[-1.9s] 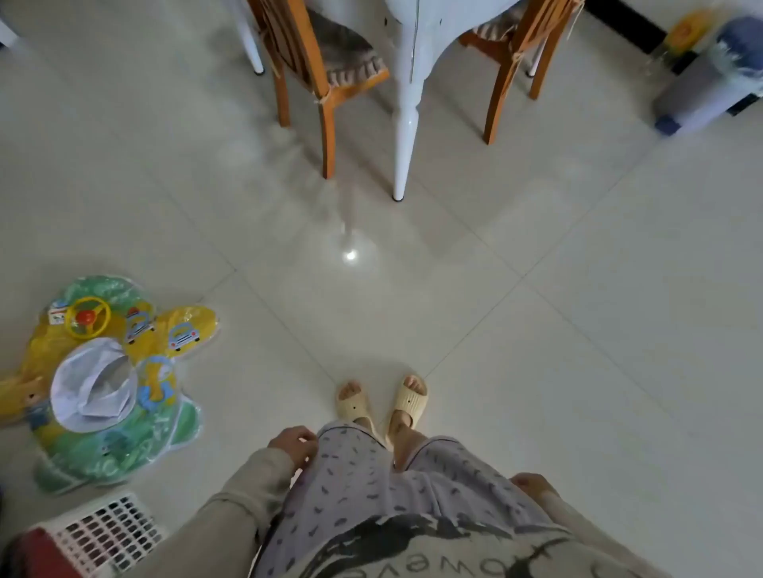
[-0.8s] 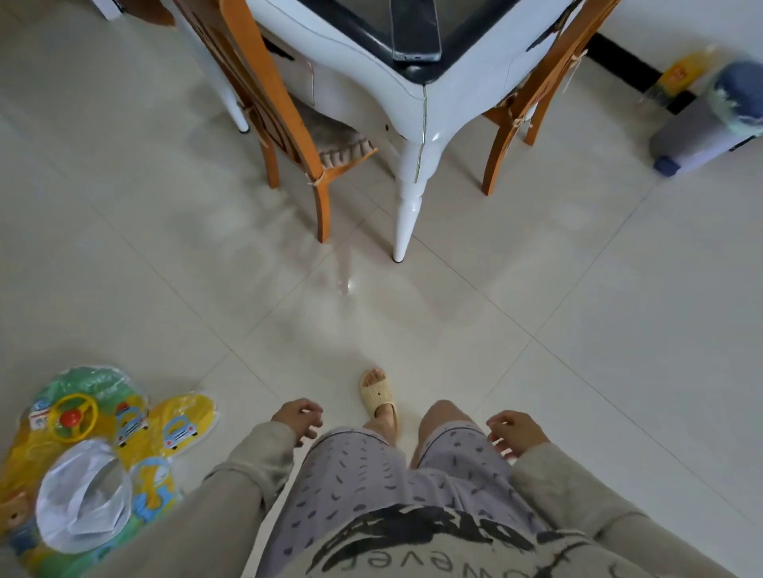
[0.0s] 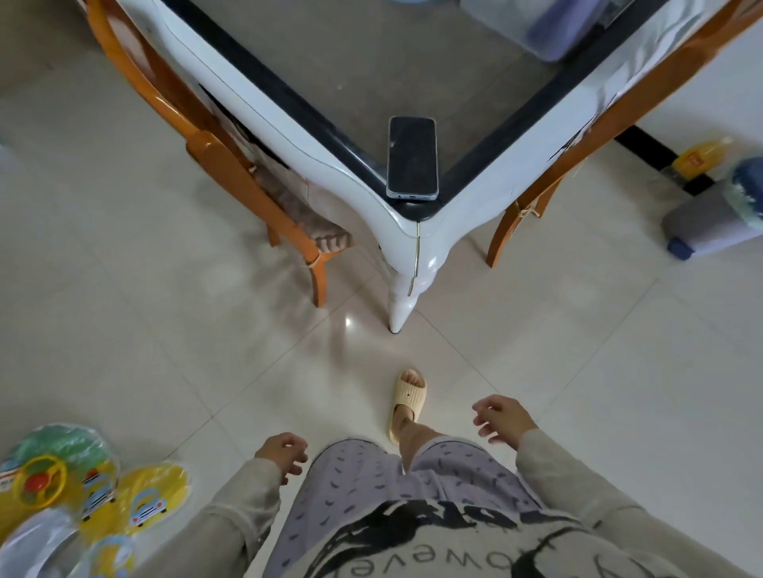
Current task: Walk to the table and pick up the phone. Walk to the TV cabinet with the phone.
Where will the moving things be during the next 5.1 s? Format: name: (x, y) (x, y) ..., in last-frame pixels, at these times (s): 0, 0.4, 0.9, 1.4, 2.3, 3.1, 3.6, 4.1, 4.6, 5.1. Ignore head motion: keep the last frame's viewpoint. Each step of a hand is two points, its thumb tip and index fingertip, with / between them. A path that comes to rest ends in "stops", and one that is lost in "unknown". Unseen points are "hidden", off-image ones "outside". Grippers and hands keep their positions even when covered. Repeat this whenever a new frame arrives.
black smartphone: (412, 157) (412, 157) (412, 157) (416, 153) (307, 326) (452, 359) (583, 423) (708, 455) outside outside
left hand: (299, 446)/(304, 451) (314, 400)/(317, 404) (388, 187)/(389, 184) (427, 160)/(387, 156) (305, 332)/(302, 327) (450, 358)/(452, 341) (580, 423)/(582, 412) (709, 456)/(705, 442) outside outside
right hand: (482, 410)/(473, 411) (479, 371)/(467, 369) (487, 371)/(481, 374) (522, 360)/(516, 360) (500, 351)/(494, 353) outside outside outside outside outside

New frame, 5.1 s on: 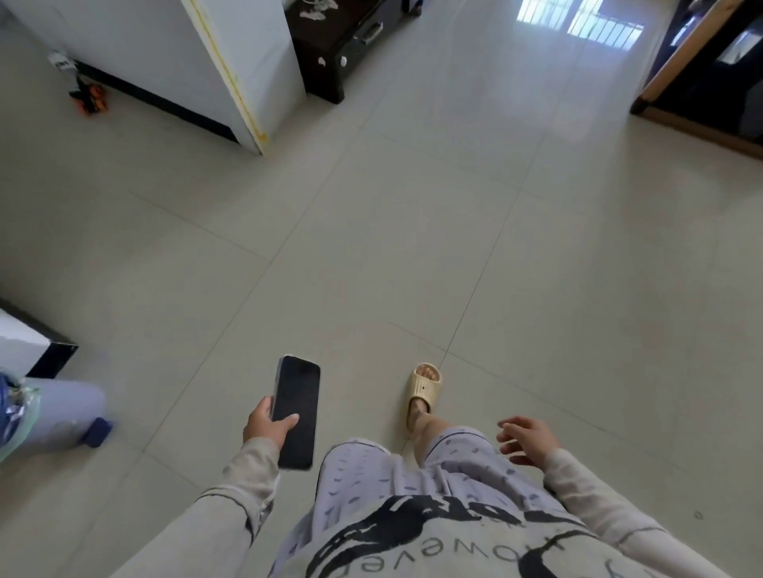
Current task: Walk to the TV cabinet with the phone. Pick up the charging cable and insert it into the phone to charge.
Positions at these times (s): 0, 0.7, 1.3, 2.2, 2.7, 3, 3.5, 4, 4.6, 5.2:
black smartphone: (296, 412) (324, 245) (349, 60) (362, 7) outside outside outside outside outside (328, 6)
left hand: (295, 418)/(285, 413) (326, 249)/(318, 245) (347, 71)/(341, 55) (363, 14)/(359, 4) outside outside outside outside outside (329, 5)/(325, 8)
right hand: (506, 431)/(497, 429) (491, 214)/(482, 216) (494, 99)/(487, 108) outside outside outside outside outside outside outside

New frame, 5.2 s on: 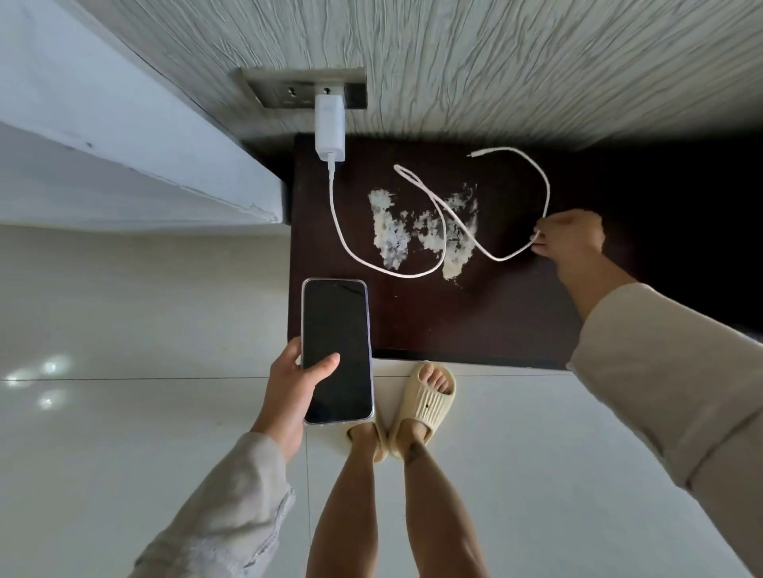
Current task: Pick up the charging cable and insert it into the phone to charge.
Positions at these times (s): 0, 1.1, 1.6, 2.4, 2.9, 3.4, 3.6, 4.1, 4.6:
black smartphone: (337, 350) (433, 367) (379, 354) (324, 332) (321, 328) (317, 332) (316, 320) (345, 315) (359, 316)
white charging cable: (439, 212) (397, 228) (459, 276) (435, 304) (435, 313) (442, 314) (447, 318) (448, 296) (431, 293)
left hand: (339, 354)/(335, 338) (435, 378)/(436, 340) (383, 360)/(379, 335) (326, 333)/(334, 315) (324, 336)/(325, 312) (324, 351)/(316, 328) (325, 340)/(317, 305) (357, 337)/(352, 302) (312, 305)/(361, 314)
right hand: (542, 226)/(541, 225) (449, 408)/(432, 418) (470, 333)/(440, 332) (398, 417)/(385, 481) (396, 412)/(395, 487) (400, 420)/(399, 487) (400, 419)/(399, 489) (389, 484)/(401, 476) (521, 397)/(501, 386)

